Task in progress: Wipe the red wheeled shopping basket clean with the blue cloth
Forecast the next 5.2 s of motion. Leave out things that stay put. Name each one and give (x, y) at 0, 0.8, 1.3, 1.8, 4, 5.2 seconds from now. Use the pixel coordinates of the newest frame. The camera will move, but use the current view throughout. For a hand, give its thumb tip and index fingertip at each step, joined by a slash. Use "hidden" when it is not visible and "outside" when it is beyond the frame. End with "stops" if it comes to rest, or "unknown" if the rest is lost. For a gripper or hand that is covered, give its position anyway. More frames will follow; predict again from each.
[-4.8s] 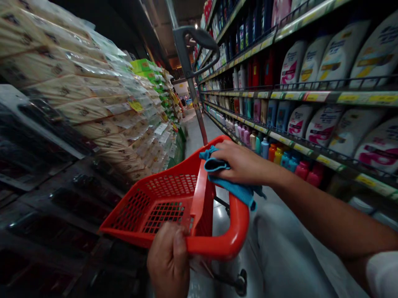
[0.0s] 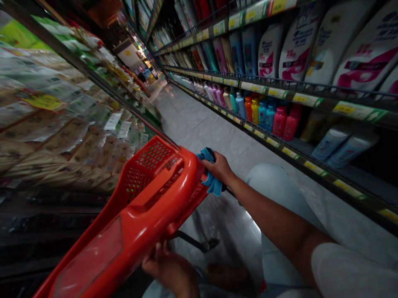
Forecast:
red wheeled shopping basket: (155, 195) (150, 211) (141, 222) (149, 226) (157, 194) (148, 198)
blue cloth: (211, 172) (206, 216) (177, 204) (184, 214) (195, 210) (212, 177)
left hand: (158, 231)/(153, 225) (192, 214)/(181, 218) (185, 233)/(178, 242) (194, 270)/(183, 269) (150, 204)/(147, 217) (141, 220)/(138, 222)
right hand: (202, 160)/(205, 160) (199, 213)/(202, 213) (169, 212)/(165, 204) (177, 220)/(170, 213) (197, 193)/(196, 187) (214, 168)/(214, 161)

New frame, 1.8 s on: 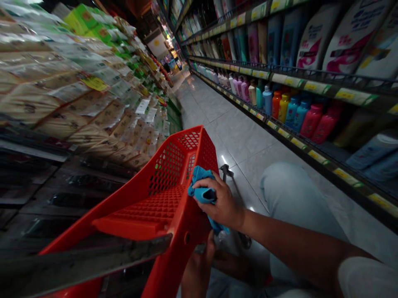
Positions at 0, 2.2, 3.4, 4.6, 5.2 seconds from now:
red wheeled shopping basket: (171, 199) (181, 172) (173, 174) (189, 168) (185, 190)
blue cloth: (205, 192) (211, 194) (230, 166) (253, 172) (247, 198)
left hand: (207, 243)/(197, 240) (176, 178)/(171, 190) (167, 191)/(163, 192) (237, 177)/(236, 181) (218, 228)/(220, 232)
right hand: (198, 196)/(194, 188) (213, 180)/(213, 173) (233, 157)/(234, 151) (248, 164)/(245, 160) (241, 174)/(240, 170)

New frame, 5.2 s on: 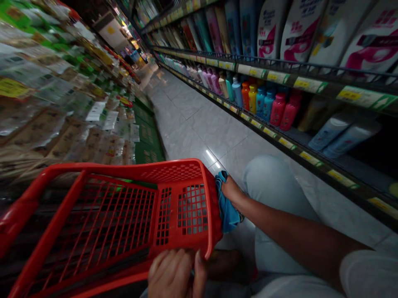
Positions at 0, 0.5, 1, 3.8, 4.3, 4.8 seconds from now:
red wheeled shopping basket: (149, 217) (146, 221) (143, 224) hidden (137, 220) (128, 242)
blue cloth: (226, 203) (235, 206) (230, 209) (170, 150) (149, 150) (194, 241)
right hand: (218, 178)/(216, 174) (219, 180)/(219, 177) (212, 198)/(207, 191) (156, 141)/(153, 137) (149, 152)/(146, 154) (197, 246)/(189, 257)

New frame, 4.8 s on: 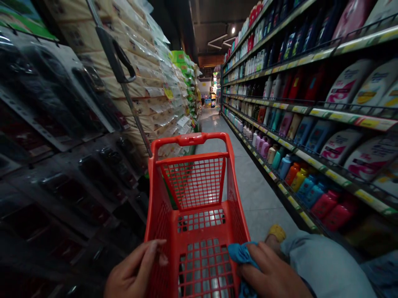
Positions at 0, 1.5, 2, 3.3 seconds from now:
red wheeled shopping basket: (196, 219) (209, 221) (201, 199) (194, 202)
blue cloth: (246, 263) (249, 174) (228, 156) (208, 185)
left hand: (155, 245)/(162, 253) (178, 197)/(182, 206) (177, 202)/(173, 218) (174, 207)/(172, 225)
right hand: (243, 272)/(239, 275) (246, 168)/(239, 163) (222, 148)/(220, 146) (209, 186)/(207, 183)

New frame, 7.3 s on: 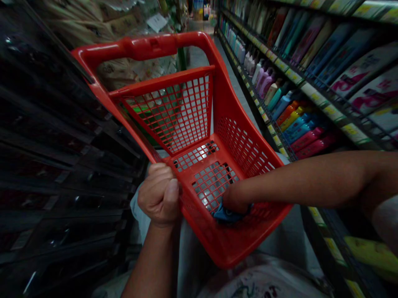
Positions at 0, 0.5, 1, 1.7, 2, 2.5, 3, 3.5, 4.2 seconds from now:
red wheeled shopping basket: (196, 157) (192, 152) (188, 147) (195, 143) (203, 145) (238, 138) (222, 158) (223, 141) (223, 130)
blue cloth: (229, 212) (240, 164) (231, 154) (260, 182) (279, 192) (314, 196) outside (278, 202) (264, 161)
right hand: (229, 207)/(224, 206) (216, 148)/(220, 150) (223, 141)/(223, 141) (278, 168)/(266, 175) (293, 185)/(283, 190) (324, 191)/(310, 189) outside (271, 202)/(276, 196) (262, 151)/(261, 147)

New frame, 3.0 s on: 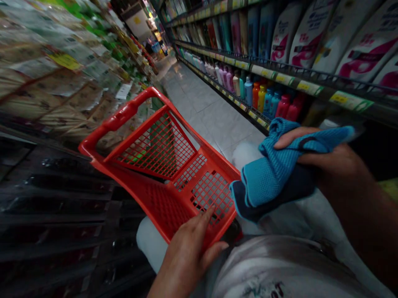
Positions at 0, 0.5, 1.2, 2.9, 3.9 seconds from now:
red wheeled shopping basket: (174, 180) (175, 166) (177, 156) (171, 151) (171, 151)
blue cloth: (280, 170) (242, 192) (232, 158) (209, 156) (211, 149)
left hand: (224, 245)/(216, 210) (220, 204)/(212, 209) (205, 198)/(200, 203) (182, 160)/(175, 154) (188, 152)/(182, 145)
right hand: (281, 154)/(273, 148) (236, 194)/(238, 188) (226, 151)/(224, 148) (202, 154)/(202, 154) (210, 147)/(208, 143)

